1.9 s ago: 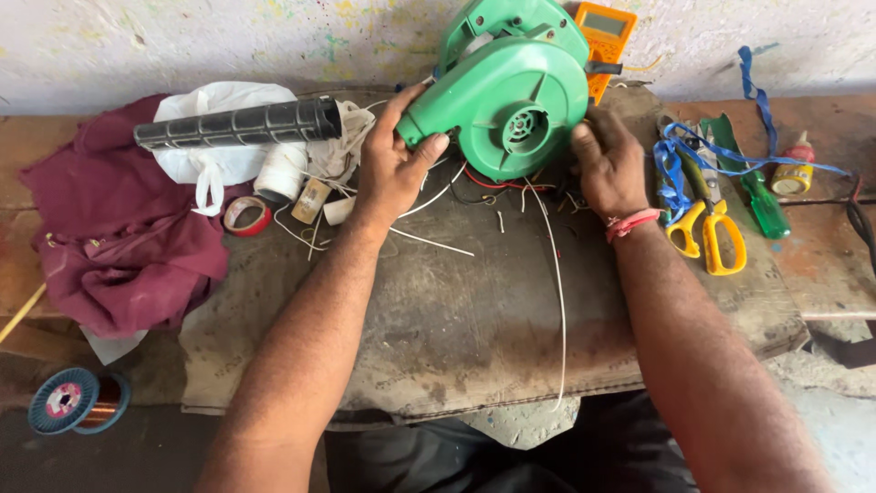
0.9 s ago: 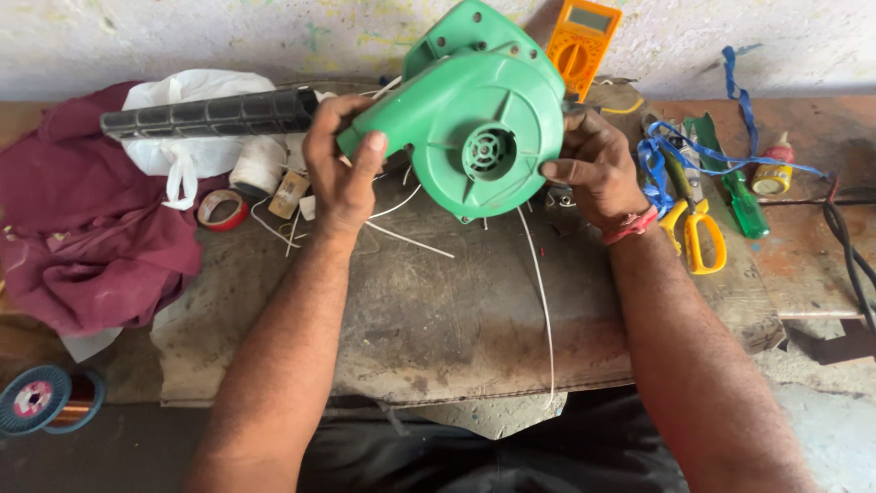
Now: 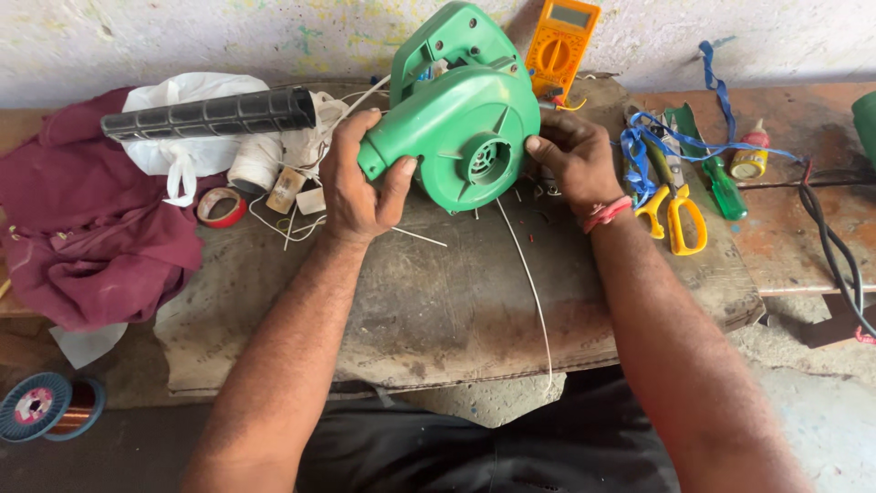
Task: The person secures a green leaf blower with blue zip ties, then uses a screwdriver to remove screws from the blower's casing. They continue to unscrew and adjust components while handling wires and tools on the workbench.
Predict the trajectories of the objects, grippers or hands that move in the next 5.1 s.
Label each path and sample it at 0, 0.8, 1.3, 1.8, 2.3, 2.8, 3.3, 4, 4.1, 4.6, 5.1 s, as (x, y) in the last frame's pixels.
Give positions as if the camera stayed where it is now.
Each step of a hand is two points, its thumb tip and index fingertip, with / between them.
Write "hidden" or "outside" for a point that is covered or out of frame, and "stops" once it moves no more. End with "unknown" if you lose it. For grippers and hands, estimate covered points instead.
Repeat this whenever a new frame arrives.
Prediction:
green blower: (458, 116) (453, 129) (460, 128) (464, 129) (464, 128) (468, 134) (478, 130) (478, 132) (476, 132) (477, 132) (480, 126)
green-handled screwdriver: (717, 179) (791, 161) (753, 40) (604, 149) (607, 144) (617, 149) (591, 145) (591, 156) (583, 151) (587, 151) (580, 127)
tangled blue ribbon: (667, 142) (664, 149) (813, 220) stops
left hand: (412, 160)/(376, 115) (415, 168)/(360, 116) (421, 169)/(370, 121) (423, 168)/(375, 125) (422, 169)/(375, 125) (438, 126)/(417, 101) (517, 131)/(493, 88) (521, 117)/(490, 87) (522, 119)/(490, 85) (521, 106)/(489, 83) (525, 103)/(487, 80)
right hand: (532, 140)/(529, 118) (779, 175)/(790, 162) (811, 85)/(816, 65) (640, 163)/(661, 157) (638, 157)/(654, 150) (630, 166)/(637, 139) (608, 161)/(597, 130) (599, 150)/(590, 168) (593, 167)/(599, 191) (599, 146)/(588, 162) (594, 142)/(598, 141)

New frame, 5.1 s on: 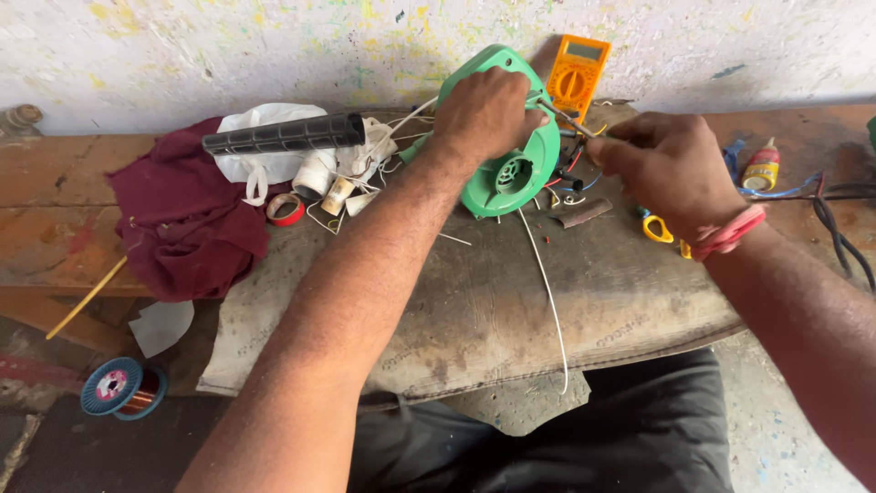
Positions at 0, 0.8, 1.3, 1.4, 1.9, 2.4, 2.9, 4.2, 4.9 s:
green-handled screwdriver: (589, 134) (588, 141) (587, 143) (582, 134) (600, 137) (602, 155) (612, 144) (617, 134) (606, 140)
left hand: (545, 121)/(514, 103) (543, 120)/(517, 111) (543, 121)/(516, 115) (544, 120)/(516, 111) (541, 127)/(515, 111) (543, 133)/(544, 92) (547, 120)/(539, 105) (547, 122)/(539, 99) (547, 121)/(540, 97)
right hand: (603, 149)/(608, 151) (605, 148)/(594, 166) (607, 154)/(619, 147) (612, 157)/(619, 144) (614, 161)/(620, 163) (613, 165)/(608, 181) (624, 143)/(614, 150) (653, 132)/(653, 135) (630, 161)/(639, 154)

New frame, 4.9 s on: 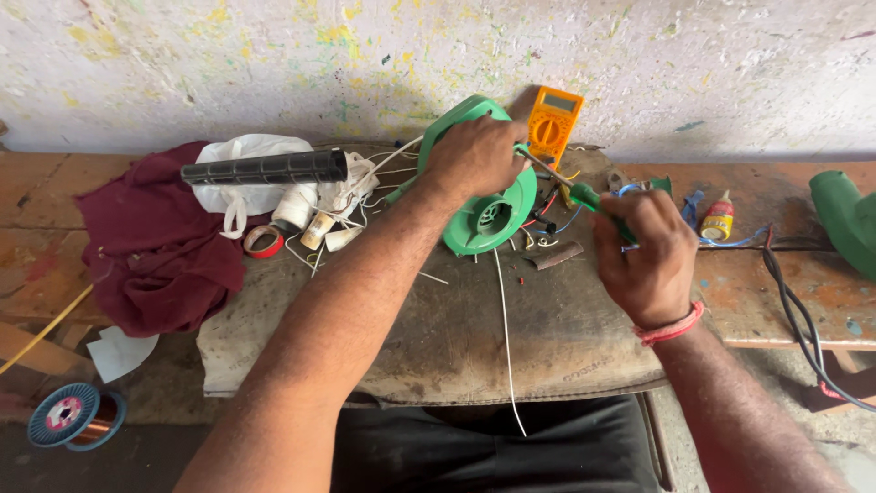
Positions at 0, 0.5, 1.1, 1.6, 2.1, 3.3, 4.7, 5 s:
green blower: (482, 185) (482, 184) (483, 177) (483, 177) (480, 195) (480, 196) (457, 193) (466, 185)
green-handled screwdriver: (580, 193) (580, 197) (623, 166) (611, 188) stops
left hand: (527, 164)/(521, 141) (524, 167)/(520, 141) (518, 161)/(520, 132) (518, 160)/(528, 140) (508, 152)/(527, 160) (524, 158)/(525, 156) (503, 113)/(476, 112) (509, 135)/(506, 132)
right hand: (603, 212)/(611, 206) (609, 226)/(607, 217) (641, 161)/(650, 163) (536, 115)/(530, 115) (528, 143)/(526, 127) (534, 144)/(528, 135) (503, 183)/(507, 202) (512, 179)/(502, 184)

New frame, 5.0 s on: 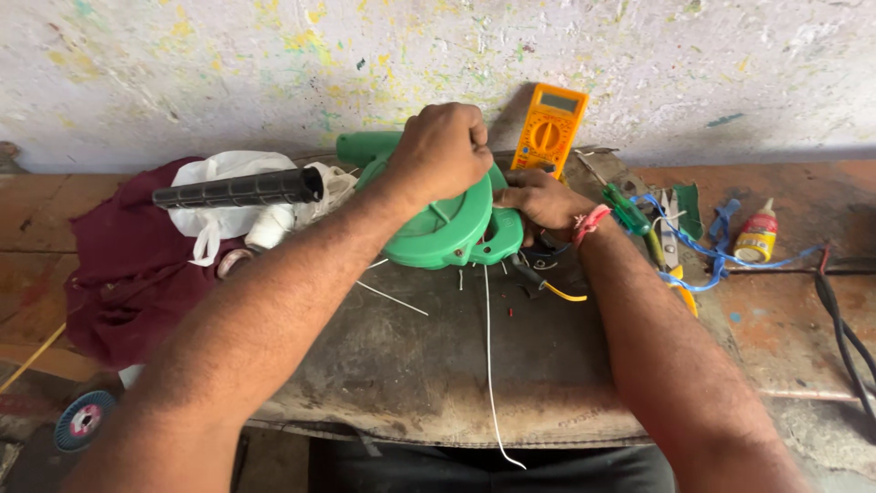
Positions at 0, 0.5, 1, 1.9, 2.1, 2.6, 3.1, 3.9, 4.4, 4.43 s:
left hand: (481, 151)/(477, 148) (486, 154)/(475, 142) (483, 154)/(477, 143) (474, 145)/(466, 136) (477, 143)/(470, 131) (474, 146)/(465, 136) stops

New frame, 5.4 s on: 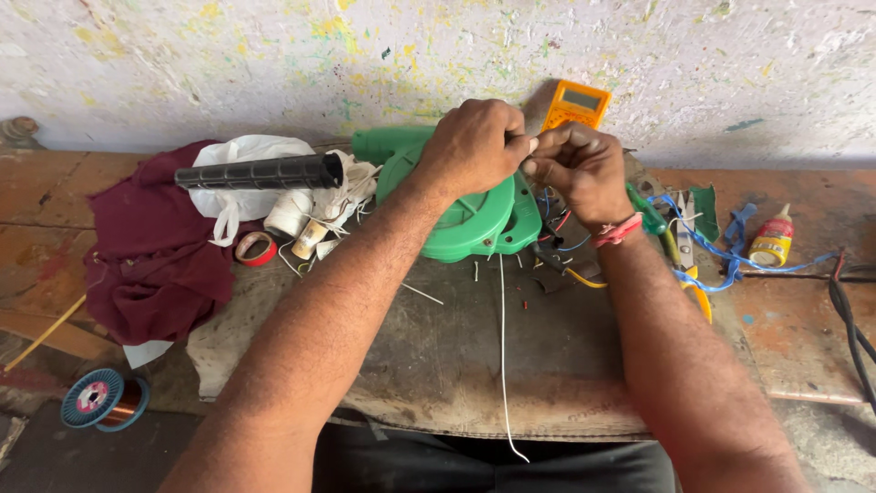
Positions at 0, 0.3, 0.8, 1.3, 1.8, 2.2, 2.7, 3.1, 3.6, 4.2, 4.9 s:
green blower: (454, 200) (457, 199) (456, 200) (456, 200) (441, 195) (441, 194) (445, 194) (444, 194) (443, 193) (445, 192) (435, 190)
green-handled screwdriver: (643, 210) hidden hidden hidden (669, 131) (684, 150) (691, 178) (689, 190) (699, 189) (597, 210) (511, 166)
tangled blue ribbon: (712, 251) (712, 251) (712, 251) (712, 251) (712, 251) (613, 238) (647, 277) (654, 284) (653, 268) (553, 281) (553, 281)
left hand: (533, 144)/(512, 149) (533, 131)/(513, 140) (530, 132)/(516, 134) (540, 149)/(520, 139) (500, 243)/(500, 179) (499, 240)/(496, 179) (500, 241)/(496, 181) (501, 241)/(495, 181) (500, 240)/(495, 181) (489, 253)/(501, 190) (486, 257)/(504, 215)
right hand: (531, 164)/(536, 149) (558, 166)/(558, 162) (627, 162)/(635, 156) (641, 185)/(662, 172) (652, 142)/(672, 140) (661, 155)/(674, 158) (683, 169)/(678, 165) (653, 164)/(671, 174) (653, 165)/(668, 183) (601, 219)/(598, 175) (515, 132)/(532, 75)

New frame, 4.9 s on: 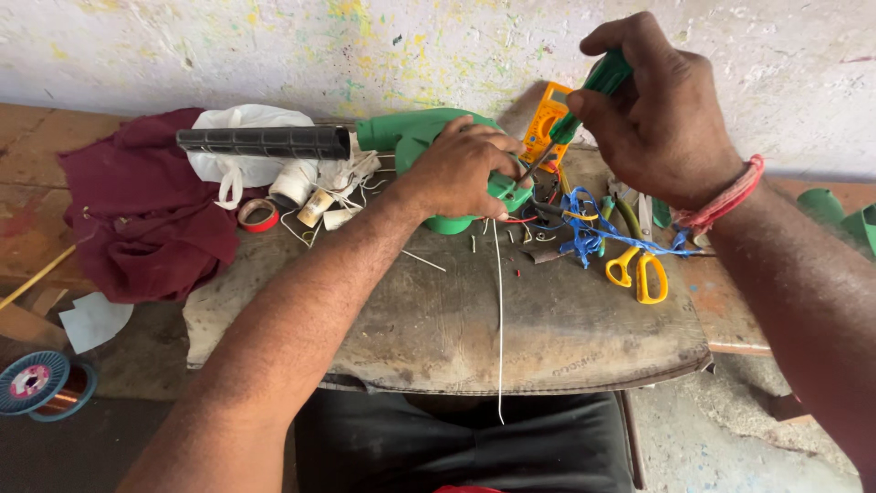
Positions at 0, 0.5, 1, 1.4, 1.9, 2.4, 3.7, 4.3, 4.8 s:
green-handled screwdriver: (572, 120) (557, 123) (536, 129) (547, 128) (539, 122) (546, 119) (541, 129) (544, 124) (543, 122)
left hand: (500, 223)/(517, 186) (498, 217)/(510, 195) (493, 222)/(520, 163) (493, 219)/(522, 165) (498, 216)/(520, 174) (500, 212)/(520, 182) stops
right hand: (571, 96)/(593, 49) (552, 112)/(573, 61) (550, 26)/(526, 57) (585, 3)/(568, 84) (579, 11)/(554, 73) outside/(559, 50) (553, 118)/(554, 89) (551, 108)/(554, 89) (553, 105)/(549, 87)

